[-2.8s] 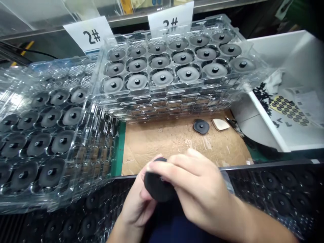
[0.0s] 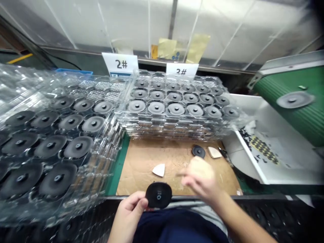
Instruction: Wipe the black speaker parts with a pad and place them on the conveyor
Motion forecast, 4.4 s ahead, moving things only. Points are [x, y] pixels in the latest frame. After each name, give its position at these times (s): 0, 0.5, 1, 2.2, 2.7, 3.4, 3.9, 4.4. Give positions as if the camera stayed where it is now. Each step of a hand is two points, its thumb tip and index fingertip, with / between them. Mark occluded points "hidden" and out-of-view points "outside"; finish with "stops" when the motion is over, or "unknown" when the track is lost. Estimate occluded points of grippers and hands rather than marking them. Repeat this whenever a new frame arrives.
black oval speaker part: [158, 195] [159, 191] [165, 182] [20, 93] [43, 102] stops
black oval speaker part: [295, 100] [244, 144] [213, 171] hidden hidden [185, 178] [157, 190] [131, 188]
white wiping pad: [159, 170] [159, 170] [159, 170] [159, 170] [159, 170] [159, 170] [159, 170] [154, 176]
left hand: [148, 198]/[153, 203] [149, 195]/[155, 204] [158, 185]/[160, 195] [16, 88]/[8, 84] [16, 158]/[26, 142] [155, 174]/[152, 162] [154, 194]/[151, 173] [124, 194]/[132, 177]

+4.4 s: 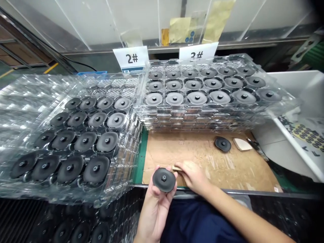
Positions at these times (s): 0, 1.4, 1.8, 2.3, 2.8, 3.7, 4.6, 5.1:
black oval speaker part: [164, 180] hidden [179, 167] [180, 168] [179, 174] [193, 171] [195, 165] [196, 164]
white wiping pad: [177, 168] [205, 146] [200, 165] [196, 159] [185, 163] [215, 181] [216, 175] [216, 165]
right hand: [180, 168]/[175, 165] [213, 155]/[200, 152] [203, 169]/[201, 158] [199, 158]/[194, 154] [190, 170]/[180, 170] [215, 180]/[202, 176] [219, 166]/[208, 165] [216, 169]/[207, 163]

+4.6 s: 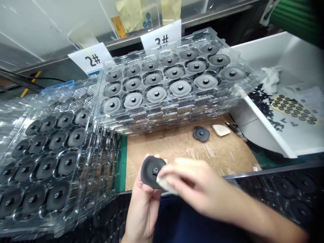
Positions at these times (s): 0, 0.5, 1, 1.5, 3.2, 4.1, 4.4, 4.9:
black oval speaker part: [154, 172] [155, 170] [155, 182] [149, 182] [156, 198] hidden hidden [154, 188]
white wiping pad: [166, 184] [181, 165] [160, 200] [180, 195] [148, 179] [136, 235] [133, 223] [175, 168]
left hand: [149, 176]/[147, 156] [148, 178]/[149, 157] [148, 183]/[145, 161] [136, 187]/[143, 164] [149, 211]/[157, 181] [162, 190]/[173, 201] unknown
right hand: [172, 172]/[162, 171] [182, 168]/[174, 164] [170, 195]/[157, 192] [175, 192]/[168, 195] [161, 179]/[144, 181] [153, 233]/[142, 234] [145, 220]/[138, 217] [178, 169]/[171, 167]

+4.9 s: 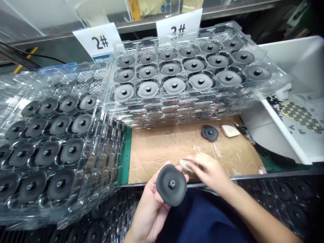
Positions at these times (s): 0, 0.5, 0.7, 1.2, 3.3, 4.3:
black oval speaker part: [171, 185] [169, 209] [164, 203] outside [168, 154] [176, 182]
white wiping pad: [186, 165] [154, 209] [191, 202] outside [166, 150] hidden
left hand: [168, 188]/[170, 166] [171, 199]/[169, 173] [155, 232]/[157, 187] unknown
right hand: [189, 167]/[181, 163] [179, 203]/[161, 200] [195, 199]/[182, 193] outside [169, 151]/[159, 149] [182, 151]/[169, 153]

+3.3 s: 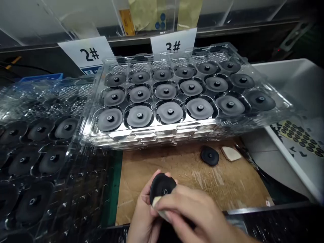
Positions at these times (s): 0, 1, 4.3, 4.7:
black oval speaker part: [164, 192] [174, 234] [220, 50] [220, 50]
white wiping pad: [161, 206] hidden hidden [175, 180]
left hand: [160, 192]/[161, 172] [170, 218]/[172, 195] outside/[305, 152] unknown
right hand: [165, 203]/[151, 203] [182, 214]/[164, 216] unknown

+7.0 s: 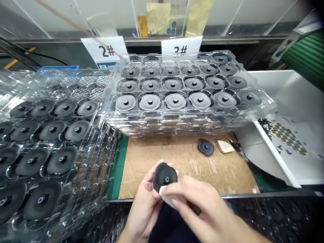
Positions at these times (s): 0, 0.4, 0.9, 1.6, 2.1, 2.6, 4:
black oval speaker part: [165, 179] [176, 185] [190, 219] [170, 184] [165, 177] [165, 193] hidden
white wiping pad: [168, 196] [192, 185] [183, 175] [176, 167] [182, 167] [167, 209] [160, 193]
left hand: [166, 183]/[165, 161] [177, 194]/[172, 166] [189, 198]/[197, 202] [156, 184]/[168, 169] [158, 184]/[158, 162] [165, 196]/[163, 168] unknown
right hand: [170, 191]/[157, 187] [197, 192]/[185, 184] [189, 208]/[174, 211] [179, 168]/[173, 162] [184, 173]/[176, 161] [178, 210]/[163, 205] [181, 196]/[164, 195]

